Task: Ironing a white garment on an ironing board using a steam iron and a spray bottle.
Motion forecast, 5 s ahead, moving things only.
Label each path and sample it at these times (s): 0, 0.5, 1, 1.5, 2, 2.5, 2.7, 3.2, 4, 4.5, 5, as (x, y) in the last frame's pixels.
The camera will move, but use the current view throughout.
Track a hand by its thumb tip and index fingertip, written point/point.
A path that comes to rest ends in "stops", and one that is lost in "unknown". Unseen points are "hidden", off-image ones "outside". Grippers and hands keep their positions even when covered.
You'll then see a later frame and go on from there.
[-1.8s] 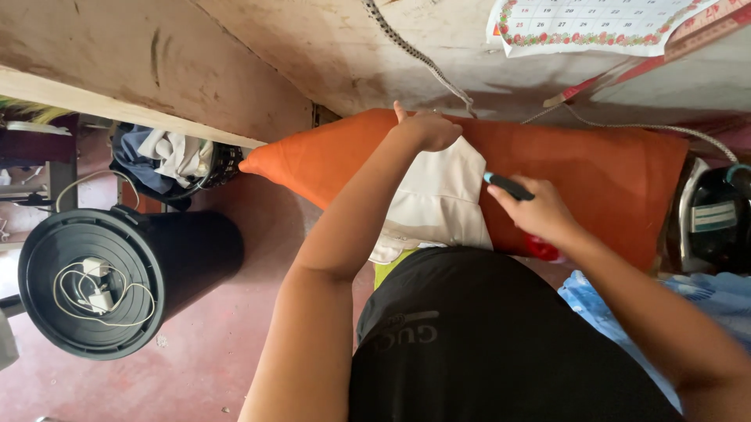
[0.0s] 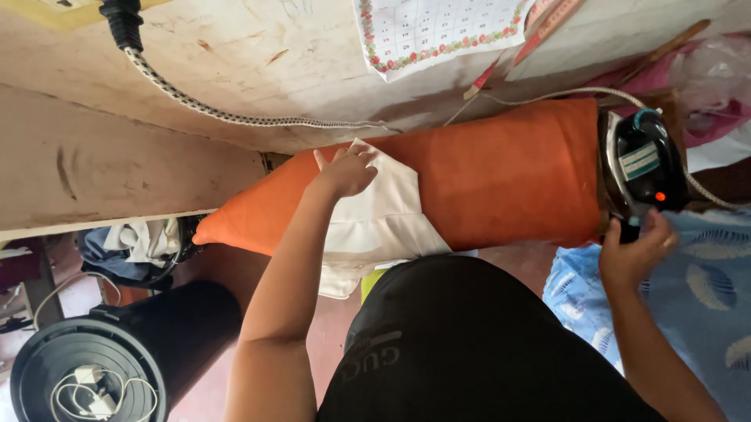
white garment: (378, 213) (378, 221) (386, 223) (386, 230) (371, 241) (364, 244) (364, 246) (364, 248) (363, 241) (360, 251) (365, 249)
black and teal steam iron: (642, 162) (646, 165) (601, 155) (444, 189) (372, 170) (357, 193) (353, 202) (361, 207) (401, 177) (346, 202) (364, 207)
red spray bottle with black nozzle: (625, 232) (609, 245) (609, 245) (609, 245) (609, 245) (609, 245) (609, 245) (609, 245) (609, 245) hidden hidden
left hand: (370, 167)/(377, 154) (374, 171)/(378, 155) (383, 176)/(380, 167) (381, 161)/(380, 163) (325, 222)/(321, 224) (324, 230)/(316, 223) (322, 231)/(315, 224) (319, 235)/(319, 235) stops
right hand: (618, 220)/(651, 210) (645, 147)/(670, 143) (578, 164)/(588, 147) (425, 195)/(452, 181) (343, 166)/(369, 154) (325, 194)/(361, 184) (319, 204)/(353, 196) (332, 213)/(367, 201) (368, 174)/(390, 163) (310, 200)/(345, 198) (331, 219)/(364, 202)

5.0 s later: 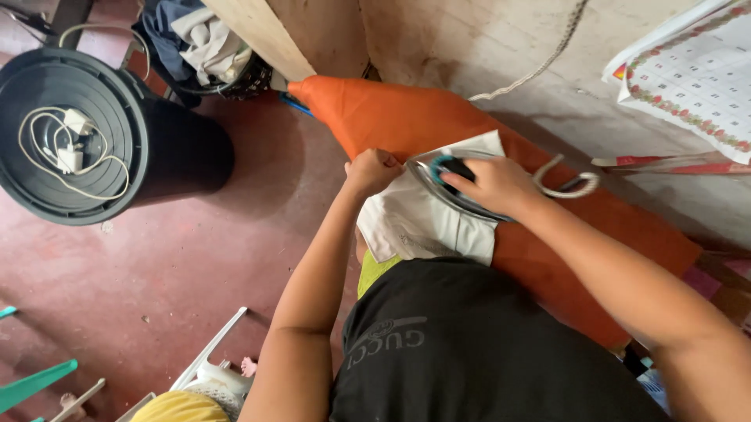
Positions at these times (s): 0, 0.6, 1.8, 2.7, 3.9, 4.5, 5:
black and teal steam iron: (464, 184) (505, 170) (490, 171) (455, 173) (504, 148) (459, 180) (464, 171)
right hand: (443, 173)/(477, 181) (500, 138)/(516, 153) (481, 142)/(510, 158) (440, 151)/(467, 165) (500, 113)/(514, 135) (437, 165)/(470, 177) (455, 147)/(480, 161)

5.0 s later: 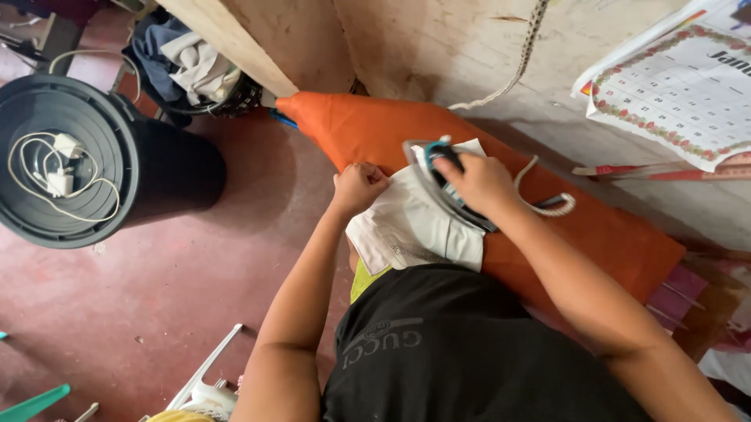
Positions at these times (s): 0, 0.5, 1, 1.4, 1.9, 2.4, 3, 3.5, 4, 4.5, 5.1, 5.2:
white garment: (413, 220) (422, 214) (421, 211) (417, 217) (415, 218) (411, 224) (425, 209) (415, 211) (424, 210) (422, 214) stops
black and teal steam iron: (448, 184) (487, 155) (503, 201) (478, 188) (463, 204) (437, 182) (495, 156) (470, 196) (504, 187) (491, 158) (489, 206) (475, 182)
right hand: (438, 162)/(464, 174) (487, 117)/(497, 137) (502, 171)/(511, 182) (465, 166)/(492, 183) (442, 190)/(472, 200) (422, 162)/(448, 175) (495, 114)/(501, 132) (458, 190)/(488, 198) (503, 157)/(511, 161) (490, 120)/(499, 137) (484, 182)/(497, 191) (470, 156)/(481, 163)

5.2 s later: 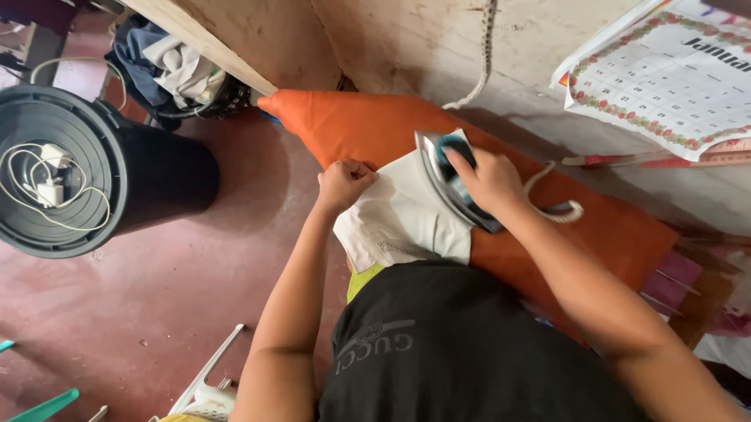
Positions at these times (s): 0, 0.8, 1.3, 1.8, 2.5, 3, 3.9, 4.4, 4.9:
white garment: (402, 213) (414, 212) (339, 208) (210, 263) (138, 195) (194, 291) (185, 199) (180, 152) (316, 166)
black and teal steam iron: (458, 179) (627, 289) (679, 319) hidden hidden hidden hidden hidden (670, 316)
left hand: (375, 177)/(373, 179) (366, 187)/(360, 191) (291, 179)/(287, 186) (141, 202)/(144, 202) outside (207, 299)/(217, 231) (69, 258)/(105, 248) outside (319, 272)/(303, 253)
right hand: (451, 154)/(464, 159) (629, 236)/(617, 268) (691, 268)/(685, 295) unknown

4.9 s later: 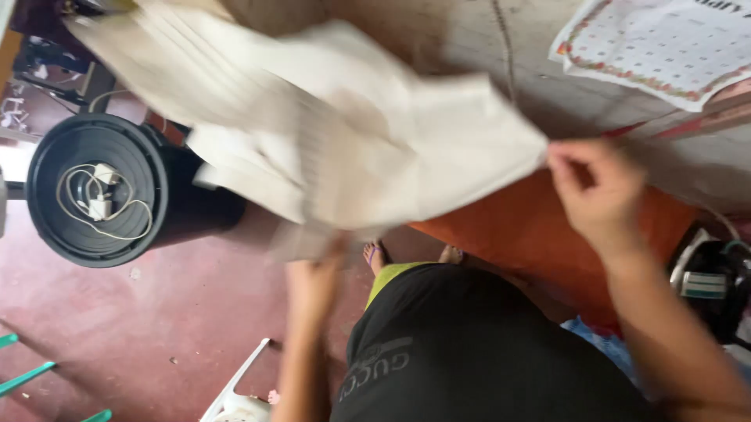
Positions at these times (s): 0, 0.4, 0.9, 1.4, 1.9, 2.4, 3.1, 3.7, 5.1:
white garment: (334, 135) (403, 162) (400, 154) (412, 167) (407, 170) (395, 162) (393, 158) (400, 166) (388, 160)
left hand: (340, 241)/(325, 228) (416, 237)/(395, 231) (409, 188)/(401, 187) (468, 131)/(468, 127) (440, 141)/(427, 138) (449, 145)/(440, 142) (463, 149)/(461, 134) (461, 143)/(459, 143) (438, 145)/(430, 132)
right hand: (554, 157)/(554, 155) (538, 195)/(542, 177) (512, 186)/(523, 179) (521, 188)/(548, 184) (472, 224)/(475, 228) (484, 179)/(511, 168) (469, 141)/(474, 141) (476, 169)/(498, 159) (468, 138)/(471, 129)

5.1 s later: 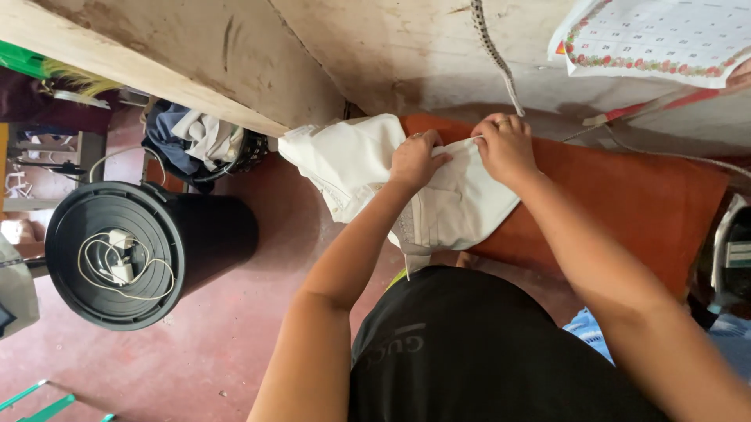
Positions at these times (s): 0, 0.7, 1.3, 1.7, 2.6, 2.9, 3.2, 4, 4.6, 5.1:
white garment: (397, 182) (402, 178) (407, 177) (405, 178) (402, 181) (403, 180) (404, 178) (410, 179) (412, 176) (404, 180)
red spray bottle with black nozzle: (701, 312) (701, 312) (691, 314) (688, 332) (537, 225) (527, 215) (544, 226) (562, 286) (684, 314) (679, 312)
left hand: (446, 158)/(435, 146) (463, 177)/(462, 146) (452, 165)/(460, 142) (449, 164)/(459, 143) (449, 168)/(460, 147) (450, 168)/(460, 147) (449, 168)/(460, 147) (451, 173)/(463, 148) (446, 170)/(457, 143) (449, 180)/(454, 147)
right hand: (475, 144)/(476, 134) (550, 160)/(562, 140) (679, 300)/(708, 319) (700, 325)/(722, 334) (508, 187)/(514, 188) (500, 177)/(503, 183) (522, 186)/(523, 192) (540, 251)/(545, 255) (694, 312)/(707, 320) outside

